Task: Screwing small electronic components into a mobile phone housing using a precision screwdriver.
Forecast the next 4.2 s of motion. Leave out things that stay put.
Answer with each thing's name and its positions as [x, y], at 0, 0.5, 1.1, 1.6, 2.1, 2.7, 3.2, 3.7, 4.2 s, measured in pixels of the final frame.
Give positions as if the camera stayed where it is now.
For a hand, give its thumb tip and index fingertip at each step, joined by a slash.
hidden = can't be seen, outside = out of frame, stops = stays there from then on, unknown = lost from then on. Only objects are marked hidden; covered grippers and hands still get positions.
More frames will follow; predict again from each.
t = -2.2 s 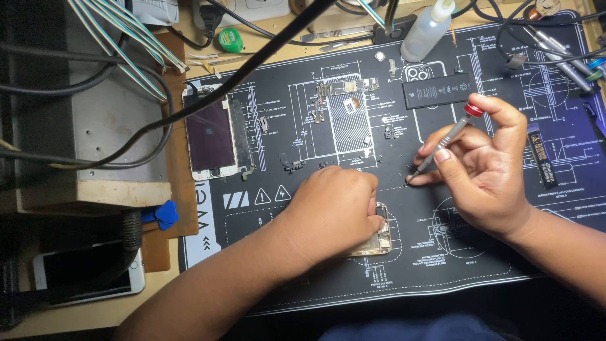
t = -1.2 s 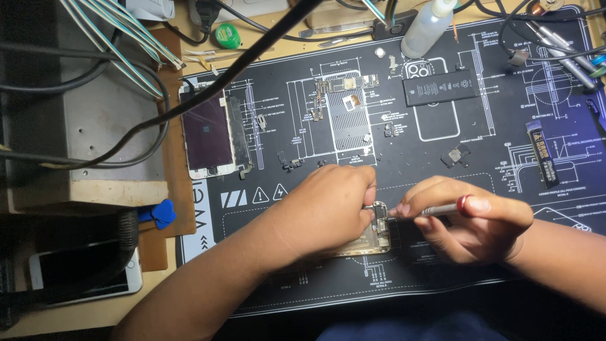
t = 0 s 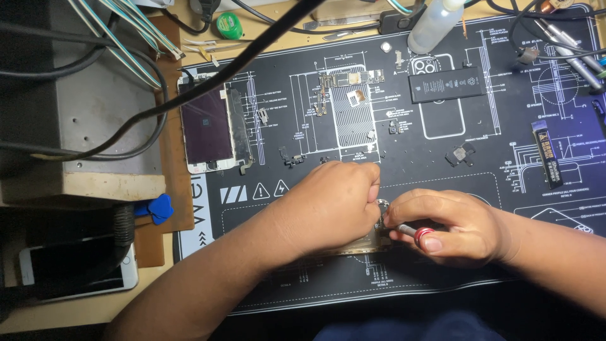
precision screwdriver with red cap: [405, 229] [406, 226] [407, 228] [412, 227] [418, 218] [417, 228] [411, 228] [415, 236] [412, 230]
left hand: [364, 203]/[366, 205] [365, 202]/[366, 206] [356, 203]/[361, 205] [356, 206]/[359, 205] [357, 205]/[358, 205] [358, 205]/[360, 205] [354, 205]/[359, 207] [353, 202]/[363, 206] [342, 197]/[337, 199]
right hand: [426, 241]/[394, 223] [412, 234]/[421, 232] [399, 230]/[412, 230] [406, 228]/[430, 241] [409, 228]/[450, 216] [398, 232]/[444, 234] [413, 234]/[438, 239] [405, 240]/[433, 248] [408, 234]/[431, 240]

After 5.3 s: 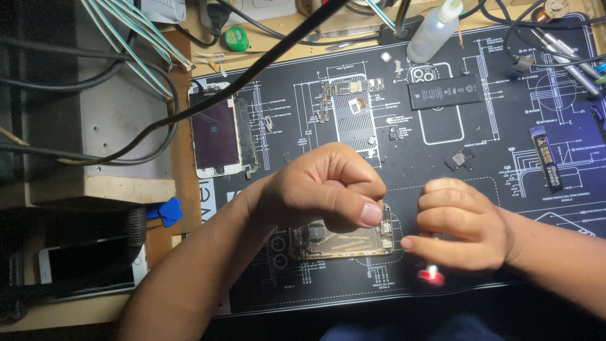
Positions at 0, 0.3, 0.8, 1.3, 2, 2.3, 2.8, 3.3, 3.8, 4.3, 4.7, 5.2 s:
precision screwdriver with red cap: [434, 239] [420, 224] [465, 192] [463, 208] [448, 241] [443, 242] [433, 238] stops
left hand: [377, 218]/[327, 191] [393, 240]/[343, 213] [330, 174]/[335, 187] [340, 183]/[348, 185] [384, 243]/[384, 245] [385, 245]/[387, 247] [386, 243]/[370, 246] [381, 233]/[367, 236] [385, 235]/[358, 236] [380, 236]/[360, 228] [375, 238]/[358, 232] [373, 235]/[363, 233]
right hand: [419, 240]/[407, 241] [403, 242]/[381, 237] [436, 191]/[418, 176] [432, 226]/[411, 198] [413, 249]/[404, 243] [409, 251]/[398, 248] [406, 249]/[385, 246] [398, 248]/[383, 245] [404, 248]/[380, 248] [404, 245]/[384, 244] [408, 246]/[383, 243] [400, 245]/[388, 242]

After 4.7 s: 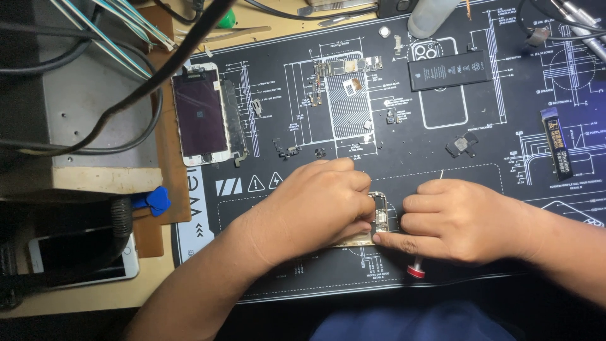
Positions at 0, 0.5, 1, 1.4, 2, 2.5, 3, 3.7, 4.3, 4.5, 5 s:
precision screwdriver with red cap: [427, 227] [427, 227] [427, 227] [426, 227] [427, 221] [432, 219] [491, 188] [422, 138] [409, 136] [415, 131] [425, 121]
left hand: [369, 228]/[351, 221] [367, 224]/[356, 222] [367, 222]/[360, 224] [365, 224]/[357, 225] [338, 248]/[333, 206] [339, 247]/[329, 203] [367, 217]/[337, 197] [340, 203]/[322, 198] [317, 187]/[319, 195] [322, 187]/[315, 192] [320, 184]/[314, 192]
right hand: [402, 237]/[376, 234] [394, 236]/[381, 233] [398, 235]/[377, 234] [397, 237]/[379, 233] [394, 229]/[381, 225] [407, 234]/[384, 219] [504, 198]/[464, 179] [411, 158]/[453, 92] [402, 150]/[435, 106] [407, 144]/[446, 95] [413, 135]/[458, 76]

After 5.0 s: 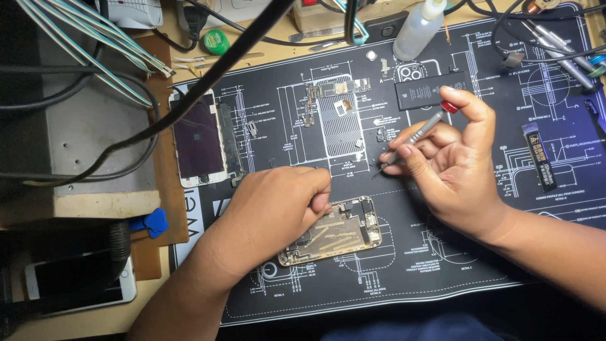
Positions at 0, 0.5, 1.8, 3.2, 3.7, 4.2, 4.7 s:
precision screwdriver with red cap: [413, 139] [413, 139] [403, 247] [391, 271] [394, 268] [400, 275] [401, 280]
left hand: [315, 201]/[309, 209] [332, 210]/[320, 206] [369, 237]/[341, 205] [368, 237]/[337, 207] [369, 235]/[337, 206] [368, 241]/[336, 212] [357, 225]/[332, 214]
right hand: [402, 153]/[441, 98] [402, 152]/[441, 96] [415, 254]/[382, 250] [396, 303]/[390, 261] [395, 292]/[393, 259] [414, 310]/[383, 266] [417, 321]/[391, 273]

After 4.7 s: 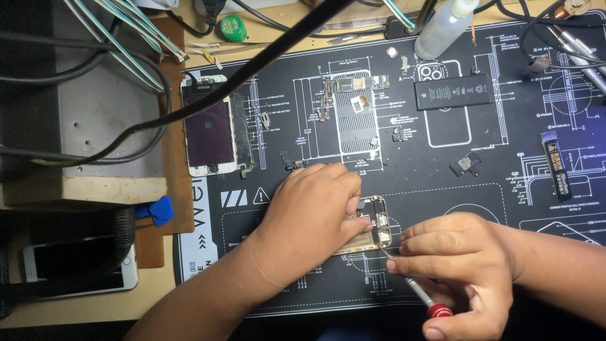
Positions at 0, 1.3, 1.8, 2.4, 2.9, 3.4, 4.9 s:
precision screwdriver with red cap: [413, 283] [401, 270] [451, 228] [423, 149] [429, 150] [422, 147] [425, 228]
right hand: [428, 326]/[403, 276] [410, 303]/[385, 260] [452, 225]/[418, 220] [409, 165]/[449, 130] [417, 164]/[464, 120] [413, 158]/[452, 105] [415, 232]/[458, 214]

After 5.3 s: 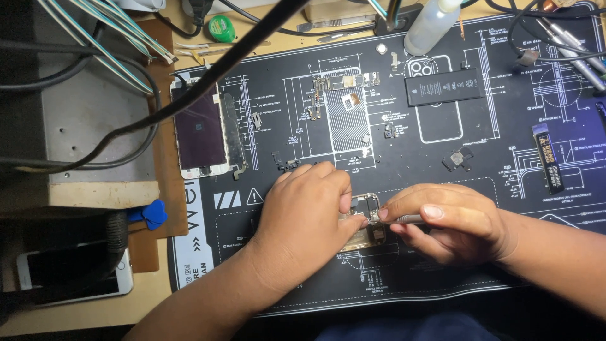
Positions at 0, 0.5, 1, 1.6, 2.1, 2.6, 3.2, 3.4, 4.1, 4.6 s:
precision screwdriver with red cap: [405, 219] [399, 219] [390, 236] [390, 240] [387, 240] [388, 241] [389, 245] [444, 262] [518, 210] [501, 200]
left hand: [359, 220]/[340, 212] [359, 219]/[339, 212] [362, 220]/[340, 211] [360, 221]/[338, 212] [358, 221]/[339, 212] [358, 220]/[338, 213] [310, 193]/[298, 191] [300, 168]/[288, 172] [263, 152]/[271, 155] [266, 160]/[266, 166]
right hand: [402, 226]/[427, 209] [397, 226]/[415, 208] [400, 255]/[387, 225] [386, 252]/[390, 245] [388, 254]/[378, 237] [391, 257]/[372, 224] [393, 263]/[379, 238] [436, 260]/[431, 255] [485, 208]/[489, 187] [481, 201]/[478, 178]

